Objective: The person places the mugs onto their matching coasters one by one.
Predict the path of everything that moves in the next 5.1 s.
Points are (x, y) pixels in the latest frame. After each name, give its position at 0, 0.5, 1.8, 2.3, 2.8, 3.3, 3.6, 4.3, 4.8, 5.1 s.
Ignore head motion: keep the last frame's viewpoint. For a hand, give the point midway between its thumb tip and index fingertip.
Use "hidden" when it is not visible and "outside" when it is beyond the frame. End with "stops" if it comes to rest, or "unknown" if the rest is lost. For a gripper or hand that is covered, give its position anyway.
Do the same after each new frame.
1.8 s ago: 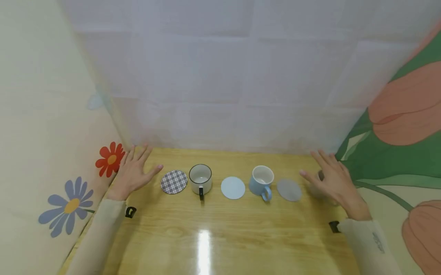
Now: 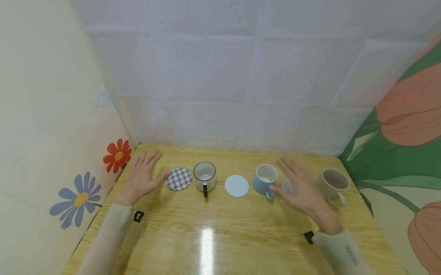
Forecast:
left hand: (168, 163) (169, 167) (172, 176) (175, 177) stops
right hand: (278, 176) (265, 182) (246, 190) (238, 193) (232, 194) (230, 195) (228, 195) (223, 194) (218, 196) (214, 196)

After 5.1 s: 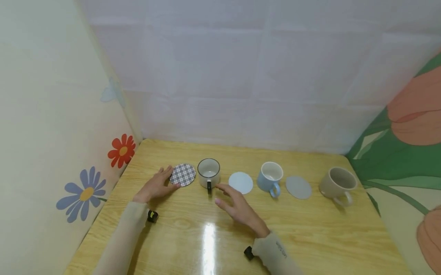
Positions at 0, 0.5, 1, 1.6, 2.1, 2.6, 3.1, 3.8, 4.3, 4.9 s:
right hand: (218, 194) (215, 194) (212, 192) (210, 190) (209, 189) (208, 189) (207, 190) (207, 188) (206, 186) (204, 184)

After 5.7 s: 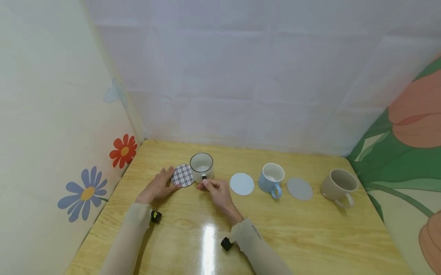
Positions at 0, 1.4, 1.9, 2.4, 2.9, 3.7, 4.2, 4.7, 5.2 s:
white mug with black rim and handle: (202, 167) (195, 165) (192, 164) (190, 163) (185, 164) (185, 162) (182, 164) stops
right hand: (204, 184) (198, 182) (196, 180) (194, 179) (189, 179) (188, 176) (186, 178) stops

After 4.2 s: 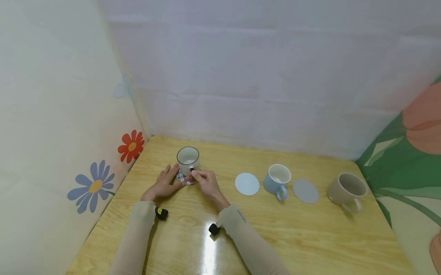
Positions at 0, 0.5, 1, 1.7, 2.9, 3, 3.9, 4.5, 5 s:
left hand: (184, 175) (186, 174) (186, 174) (186, 173) (182, 175) (181, 175) (178, 169) (180, 167) (184, 166)
right hand: (191, 175) (191, 177) (190, 178) (189, 180) (196, 177) (197, 178) (213, 178) (223, 176) (230, 177)

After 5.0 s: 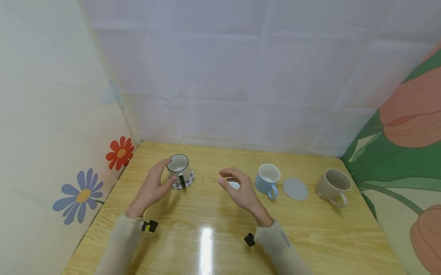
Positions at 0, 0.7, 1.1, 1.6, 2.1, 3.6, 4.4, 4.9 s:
left hand: (176, 169) (186, 168) (193, 169) (200, 167) (205, 169) (221, 171) (232, 176) (234, 176)
right hand: (222, 178) (232, 179) (236, 178) (241, 176) (250, 176) (271, 180) (279, 183) (280, 184)

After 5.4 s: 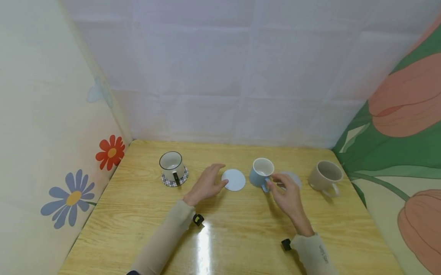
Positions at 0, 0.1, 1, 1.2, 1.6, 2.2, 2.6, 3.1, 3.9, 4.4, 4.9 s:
right hand: (274, 180) (274, 181) (272, 184) (272, 184) (271, 185) (271, 186) (270, 187) (269, 188) (269, 186) (267, 186) (265, 186)

